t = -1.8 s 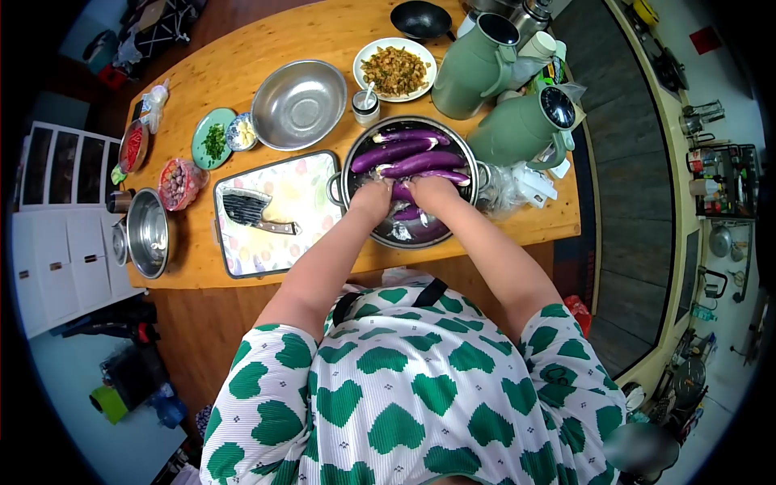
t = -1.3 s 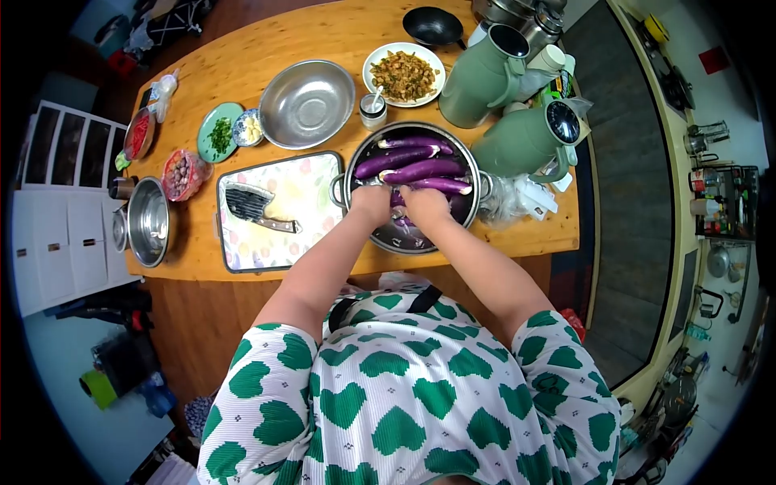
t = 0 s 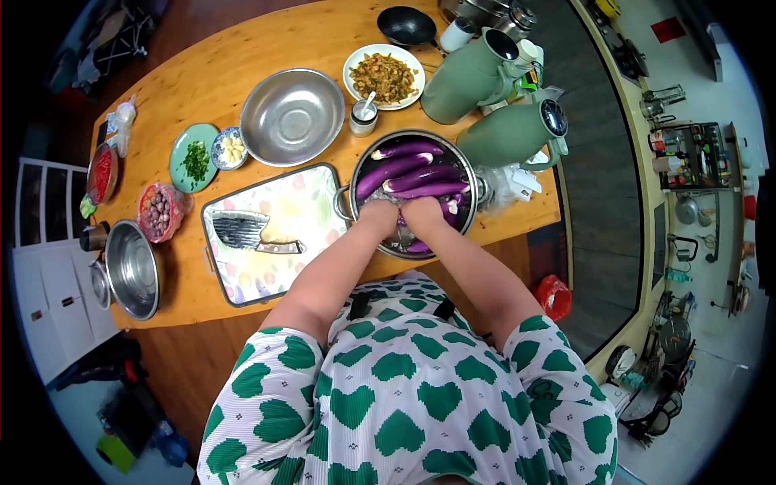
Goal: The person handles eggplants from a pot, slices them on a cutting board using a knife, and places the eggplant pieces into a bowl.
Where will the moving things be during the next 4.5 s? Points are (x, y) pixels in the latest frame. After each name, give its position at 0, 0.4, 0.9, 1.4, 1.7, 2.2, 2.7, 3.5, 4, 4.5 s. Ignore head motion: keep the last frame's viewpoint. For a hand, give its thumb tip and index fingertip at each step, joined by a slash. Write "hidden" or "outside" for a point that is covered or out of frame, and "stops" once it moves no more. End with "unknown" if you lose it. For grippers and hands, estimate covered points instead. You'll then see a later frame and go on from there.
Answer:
long curved purple eggplant: (388, 171) (388, 171) (388, 171) (388, 171) (388, 171) (388, 171) (388, 171) (424, 177) (414, 186) (414, 185)
slender purple eggplant: (423, 177) (423, 177) (423, 177) hidden hidden hidden (411, 191) (425, 202) hidden hidden
purple eggplant: (430, 190) (430, 190) (423, 209) (425, 200) (429, 195) (408, 198) (421, 219) stops
left hand: (391, 228)/(389, 221) (398, 218)/(395, 208) (411, 217)/(408, 209) (417, 217)/(411, 199) (390, 206)/(389, 187) (403, 213)/(388, 190) (399, 200)/(401, 181) (406, 188)/(393, 172) (393, 197)/(380, 189) (408, 198)/(401, 188)
right hand: (408, 212)/(409, 212) (421, 218)/(420, 213) (431, 207)/(432, 202) (443, 199)/(439, 194) (423, 211)/(413, 205) (413, 206)/(411, 184) (415, 199)/(409, 178) (439, 198)/(446, 202) (422, 200)/(428, 179) (482, 145)/(429, 167)

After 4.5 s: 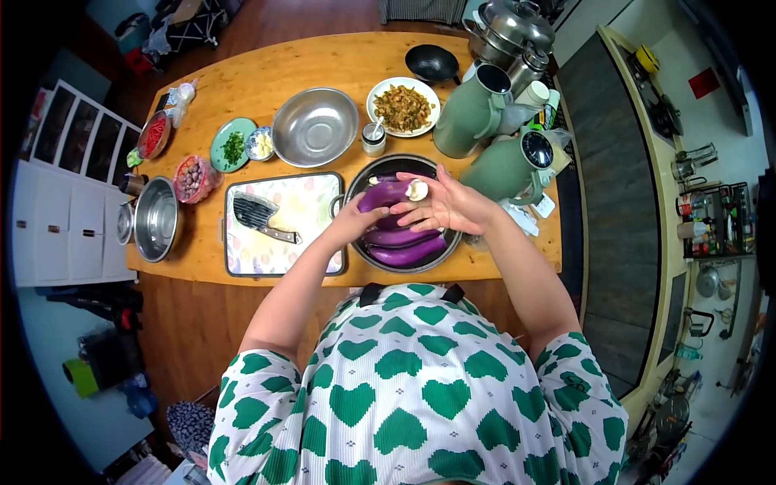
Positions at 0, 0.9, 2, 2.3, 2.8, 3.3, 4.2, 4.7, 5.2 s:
long curved purple eggplant: (386, 194) (399, 202) (405, 196) (405, 196) (405, 196) (405, 196) (405, 196) (407, 192) (408, 189)
left hand: (386, 209)/(385, 201) (378, 219)/(383, 194) (396, 201)/(395, 184) (399, 206)/(398, 188) (395, 200)/(396, 187) (382, 204)/(388, 190) (397, 220)/(389, 211) (391, 192)/(400, 174) (399, 200)/(398, 183)
right hand: (439, 160)/(396, 178) (413, 214)/(411, 195) (415, 197)/(410, 185) (407, 208)/(403, 190) (414, 200)/(410, 186) (403, 204)/(414, 196) (404, 216)/(405, 200) (409, 191)/(414, 176) (408, 202)/(406, 185)

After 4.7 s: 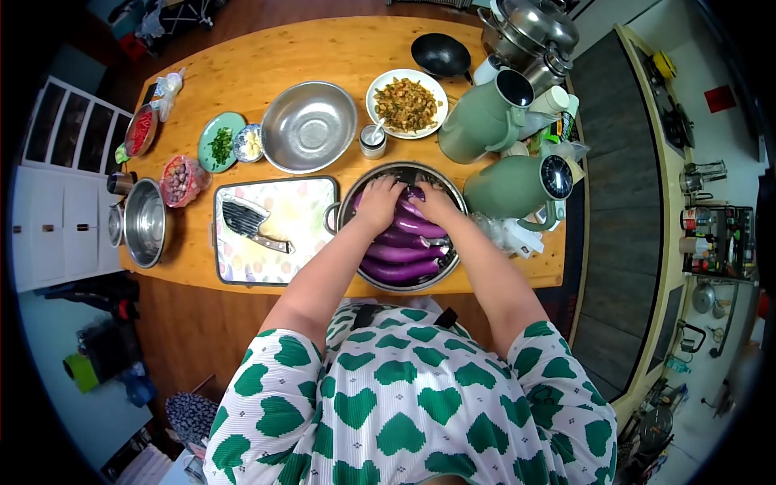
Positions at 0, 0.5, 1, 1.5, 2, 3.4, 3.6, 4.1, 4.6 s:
dark purple eggplant: (412, 198) (411, 207) (409, 216) (407, 217) (407, 217) (407, 217) (407, 217) (405, 236) (422, 237)
long curved purple eggplant: (408, 214) (410, 204) (398, 198) (386, 194) (370, 207) stops
slender purple eggplant: hidden hidden hidden (404, 230) (404, 230) (404, 230) (391, 247) hidden hidden
purple eggplant: (401, 252) (401, 252) (401, 252) (398, 254) (403, 251) (385, 207) (378, 202) (391, 211) (409, 211)
left hand: (390, 203)/(401, 183) (398, 212)/(399, 194) (390, 217)/(394, 204) (379, 223)/(381, 209) (394, 264)/(394, 240) (379, 234)/(368, 216) (366, 227)/(362, 212) (393, 243)/(382, 211) (413, 253)/(411, 223)
right hand: (410, 200)/(416, 183) (409, 216)/(406, 196) (413, 229)/(411, 217) (424, 251)/(415, 240) (412, 255)/(402, 240) (422, 224)/(422, 215) (404, 245)/(396, 241) (412, 243)/(410, 218) (441, 240)/(440, 210)

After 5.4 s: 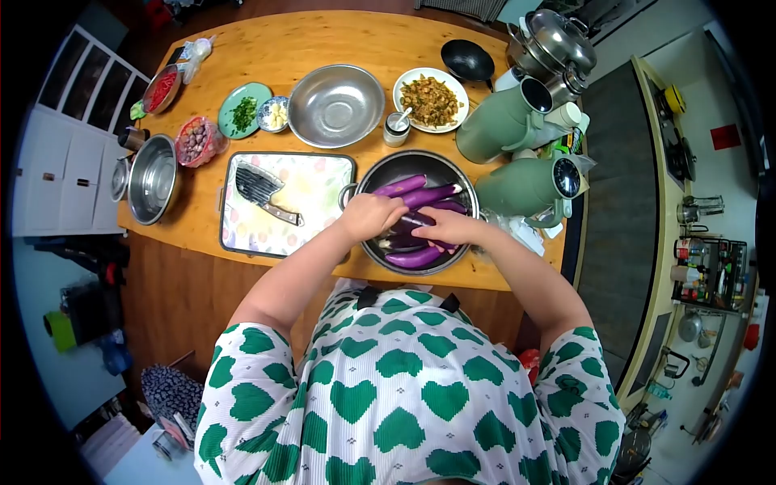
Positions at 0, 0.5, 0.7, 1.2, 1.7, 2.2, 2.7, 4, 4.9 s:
dark purple eggplant: (412, 221) (415, 217) (416, 217) (425, 202) (391, 193) (380, 201) (390, 218) (127, 226) (185, 193)
slender purple eggplant: hidden hidden hidden hidden (405, 224) (408, 232) (439, 233) (200, 204) (194, 180)
left hand: (405, 215)/(396, 209) (391, 225)/(409, 203) (398, 231)/(409, 207) (407, 221)/(401, 190) (385, 216)/(379, 191) (384, 216)/(378, 217) (394, 226)/(390, 208) (138, 231)/(144, 220) (197, 217)/(197, 199)
right hand: (414, 234)/(415, 228) (425, 230)/(421, 205) (432, 230)/(426, 207) (422, 224)/(434, 206) (420, 233)/(416, 219) (421, 223)/(418, 218) (433, 235)/(453, 220) (199, 197)/(222, 185) (289, 201)/(299, 191)

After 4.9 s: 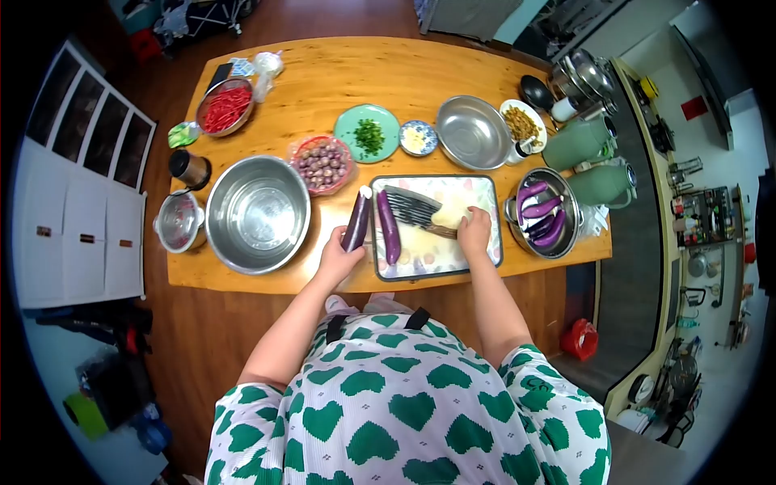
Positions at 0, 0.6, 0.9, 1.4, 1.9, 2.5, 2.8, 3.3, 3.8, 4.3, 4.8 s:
dark purple eggplant: (358, 221) (365, 218) (352, 217) (352, 226) (267, 238) (232, 263) (241, 269) (228, 259) (225, 268) (220, 264) (230, 276)
cleaver with wooden handle: (418, 211) (418, 211) (418, 211) (390, 213) (410, 206) (247, 230) (244, 240) (251, 229) (241, 240) (247, 216) (239, 246)
white patterned cutting board: (435, 226) (431, 227) (421, 229) (407, 226) stops
left hand: (366, 248)/(351, 230) (376, 237)/(364, 229) (364, 238)/(350, 229) (361, 253)/(344, 235) (262, 234)/(276, 240) (230, 251)/(242, 246) (241, 259)/(248, 265) (231, 263)/(234, 254) (229, 266)/(232, 261) (214, 263)/(219, 246) (222, 263)/(233, 256)
right hand: (461, 218)/(469, 208) (472, 226)/(490, 212) (459, 233)/(478, 216) (409, 238)/(412, 216) (429, 230)/(418, 211) (265, 242)/(237, 231) (261, 248)/(233, 239) (270, 237)/(242, 227) (261, 245)/(232, 238) (271, 228)/(246, 217) (258, 250)/(229, 242)

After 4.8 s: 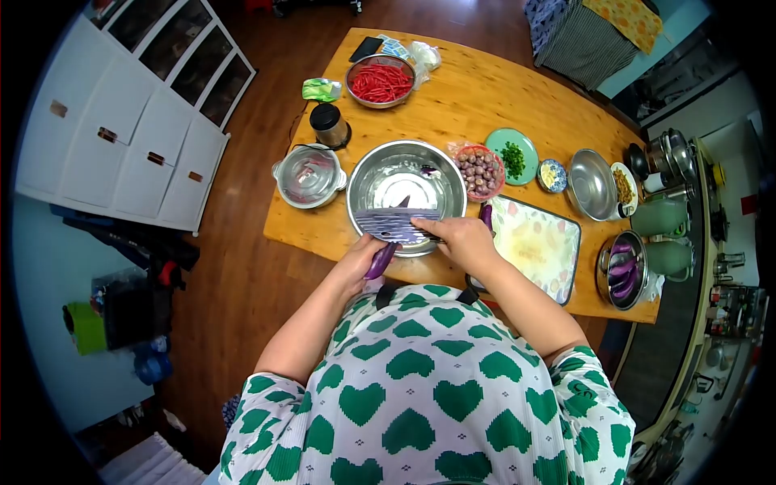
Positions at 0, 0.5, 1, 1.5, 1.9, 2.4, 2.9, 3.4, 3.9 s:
cleaver with wooden handle: (404, 226) (391, 231) (414, 213) (405, 222) (402, 231) (421, 202) (403, 224) (420, 214) (413, 207)
left hand: (385, 237)/(393, 233) (386, 230)/(396, 228) (383, 232)/(388, 223) (389, 228)/(396, 229) (393, 234)/(402, 240) (387, 234)/(390, 221) (390, 226)/(401, 230) (392, 229)/(401, 229) (380, 219)/(382, 211)
right hand: (441, 237)/(415, 221) (430, 242)/(400, 226) (448, 225)/(422, 208) (443, 237)/(417, 219) (441, 242)/(414, 224) (458, 219)/(439, 202) (441, 242)/(416, 221) (455, 227)/(432, 209) (448, 226)/(433, 209)

